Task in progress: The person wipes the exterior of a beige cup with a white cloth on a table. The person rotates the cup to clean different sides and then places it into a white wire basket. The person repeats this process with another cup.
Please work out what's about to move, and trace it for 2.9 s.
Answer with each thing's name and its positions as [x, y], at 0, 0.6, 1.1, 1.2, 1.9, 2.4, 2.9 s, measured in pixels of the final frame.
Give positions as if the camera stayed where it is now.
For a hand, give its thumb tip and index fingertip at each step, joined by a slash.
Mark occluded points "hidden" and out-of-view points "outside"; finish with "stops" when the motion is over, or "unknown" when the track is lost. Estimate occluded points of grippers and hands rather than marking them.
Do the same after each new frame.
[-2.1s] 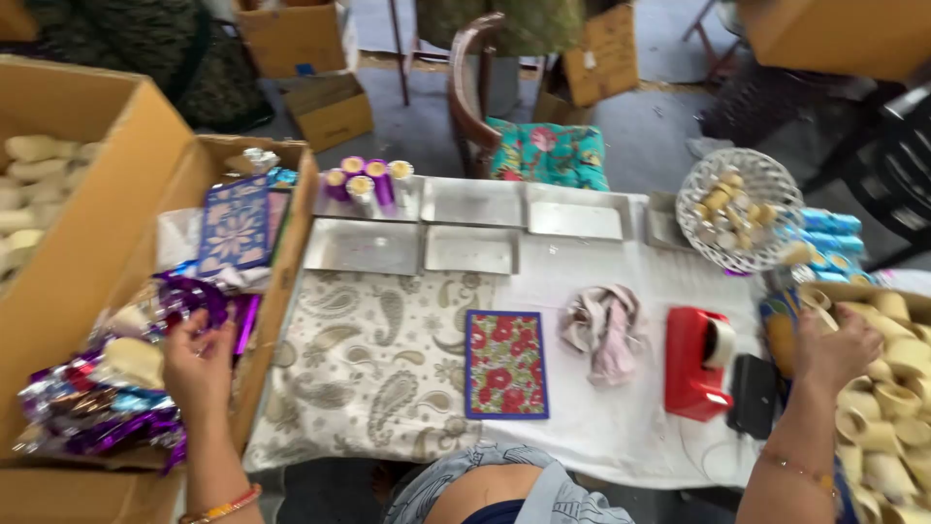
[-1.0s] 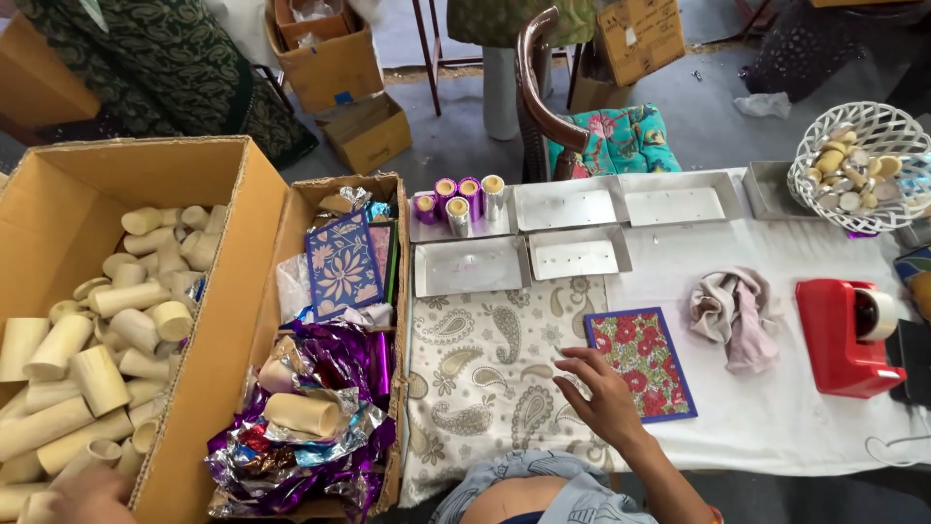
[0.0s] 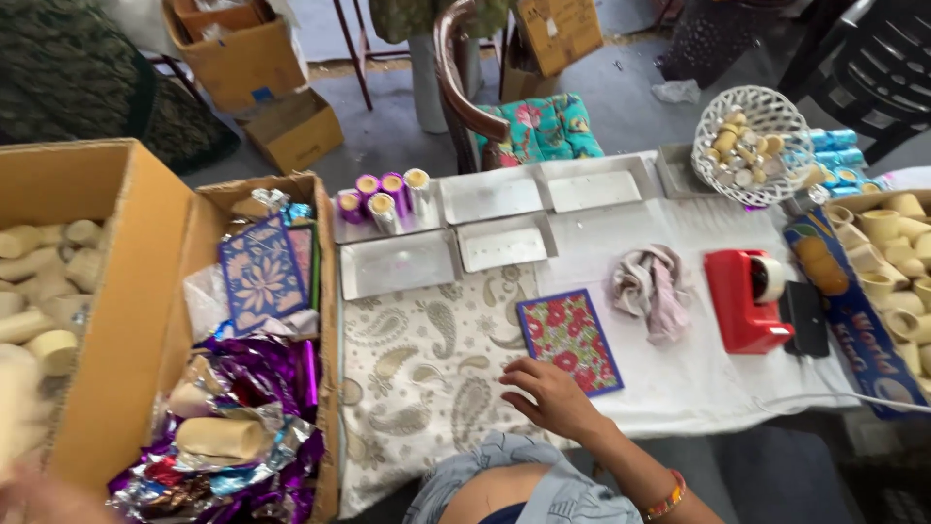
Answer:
beige cylindrical cup: [15, 405] [583, 360] [585, 370] [585, 361] [591, 348] [573, 363] [580, 354]
white wiping cloth: [650, 291] [650, 291] [665, 313] [649, 306] [694, 384] [589, 361] [584, 361]
left hand: [107, 490]/[86, 477] [596, 376]/[602, 352] [599, 378]/[583, 348] [592, 376]/[576, 348] [599, 367]/[572, 346] [587, 389]/[566, 364] [586, 389]/[566, 367]
right hand: [505, 398]/[505, 384] [629, 409]/[630, 394] [632, 305]/[664, 283] [618, 312]/[629, 290] [693, 390]/[672, 369] [585, 390]/[574, 375] [582, 391]/[573, 375]

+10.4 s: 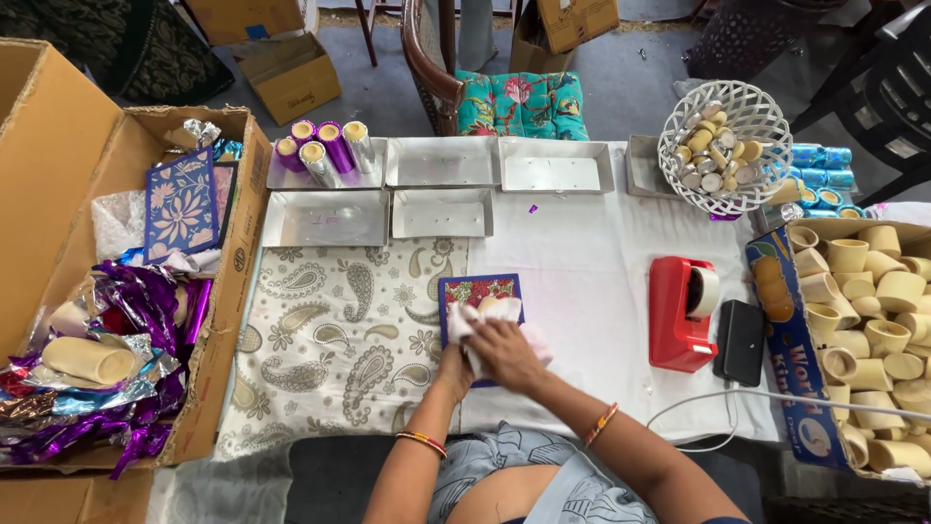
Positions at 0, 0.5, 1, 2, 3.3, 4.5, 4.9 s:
beige cylindrical cup: [484, 316] [483, 320] [484, 323] [479, 337] [487, 323] [482, 336] [486, 323]
right hand: [481, 350]/[464, 334] [476, 363]/[471, 345] [480, 361]/[471, 347] [500, 344]/[489, 319] [484, 359]/[476, 338] [485, 337]/[476, 312] [487, 365]/[474, 335]

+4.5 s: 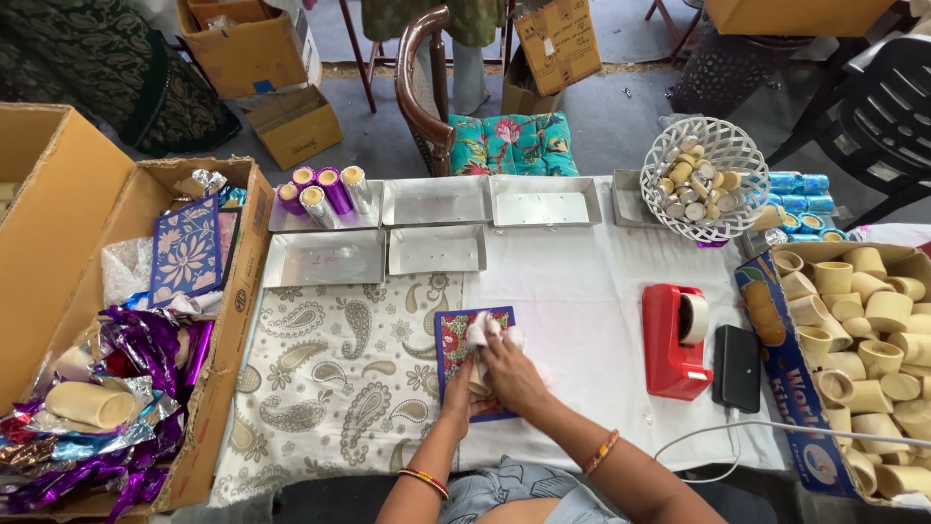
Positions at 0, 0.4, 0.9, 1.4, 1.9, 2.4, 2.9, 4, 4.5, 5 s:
white wiping cloth: [492, 336] [487, 357] [497, 338] [498, 331] [508, 329] [508, 353] [507, 362] [507, 351] [507, 345] [518, 357]
left hand: [468, 358]/[484, 366] [463, 358]/[479, 357] [481, 371]/[487, 369] [463, 363]/[481, 373] [499, 378]/[476, 362] [498, 371]/[481, 353] [501, 374]/[493, 370] [500, 364]/[493, 361] [502, 369]/[500, 362] [496, 360]/[487, 359]
right hand: [484, 365]/[475, 341] [487, 394]/[473, 364] [493, 370]/[487, 343] [492, 362]/[487, 333] [513, 364]/[499, 341] [513, 378]/[494, 338] [509, 389]/[498, 344] [490, 372]/[493, 332] [498, 371]/[507, 327] [503, 393]/[509, 347]

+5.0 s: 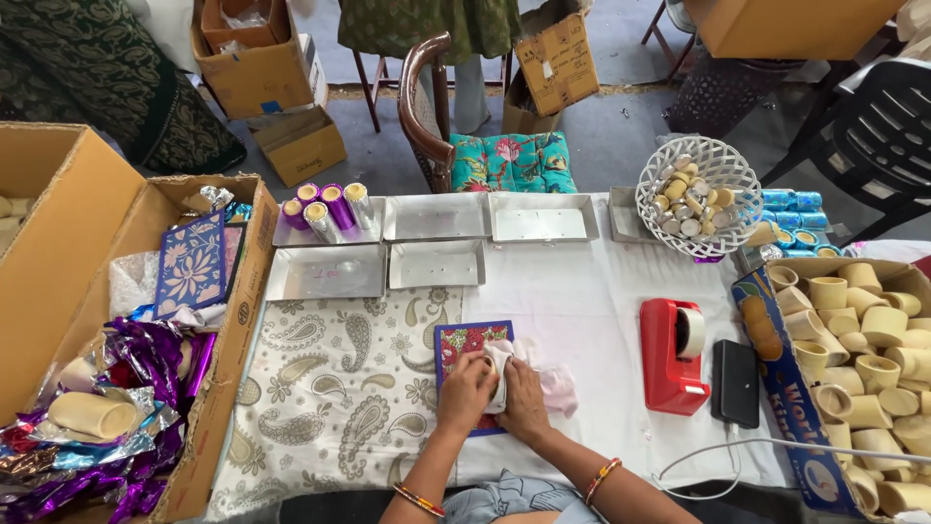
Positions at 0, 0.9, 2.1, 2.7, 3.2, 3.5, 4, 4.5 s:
beige cylindrical cup: [489, 376] [488, 378] [475, 370] [501, 390] [488, 378] [495, 383] [495, 372] [501, 366]
white wiping cloth: [515, 370] [516, 369] [490, 375] [523, 379] [526, 358] [518, 364] [515, 396] [521, 399]
left hand: [493, 373]/[485, 371] [494, 388]/[487, 379] [460, 364]/[486, 362] [507, 397]/[493, 371] [464, 362]/[470, 364] [476, 366]/[479, 376] [485, 363]/[481, 359] [491, 362]/[482, 344]
right hand: [500, 407]/[506, 360] [485, 399]/[492, 362] [486, 398]/[483, 372] [515, 363]/[517, 350] [526, 359]/[531, 347] [516, 374]/[504, 364] [518, 370]/[507, 361] [521, 369]/[511, 360]

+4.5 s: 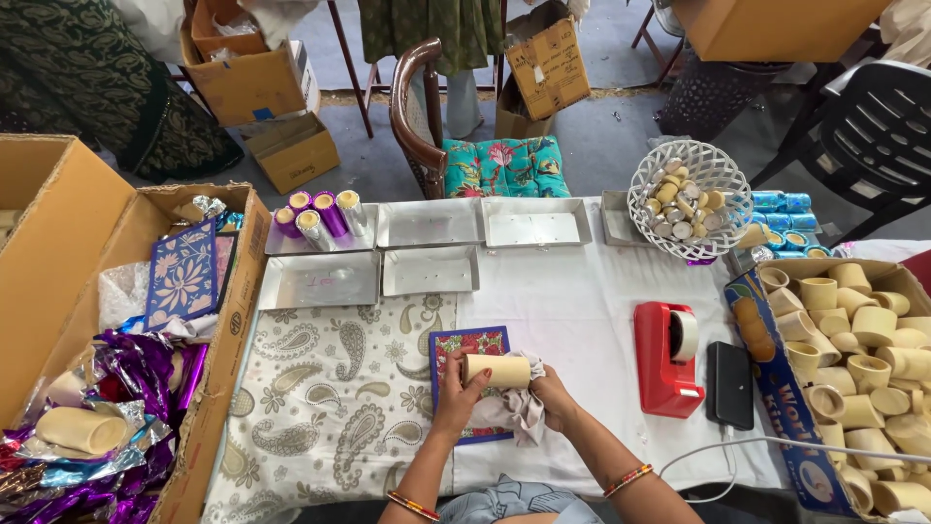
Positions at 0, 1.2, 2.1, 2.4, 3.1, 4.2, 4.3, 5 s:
beige cylindrical cup: [496, 371] [493, 376] [504, 372] [499, 377] [494, 375] [485, 389] stops
white wiping cloth: [516, 405] [513, 398] [519, 413] [521, 398] [522, 391] [512, 383] [511, 392] [514, 381]
left hand: [486, 368]/[477, 350] [474, 366]/[473, 362] [502, 385]/[488, 357] [487, 373]/[478, 357] [480, 365]/[477, 362] [460, 363]/[458, 366] stops
right hand: [517, 374]/[507, 365] [516, 375]/[507, 362] [524, 371]/[514, 365] [523, 367]/[512, 359] [520, 369]/[515, 359] [508, 395]/[502, 376] [510, 389]/[501, 370] [516, 391]/[505, 368]

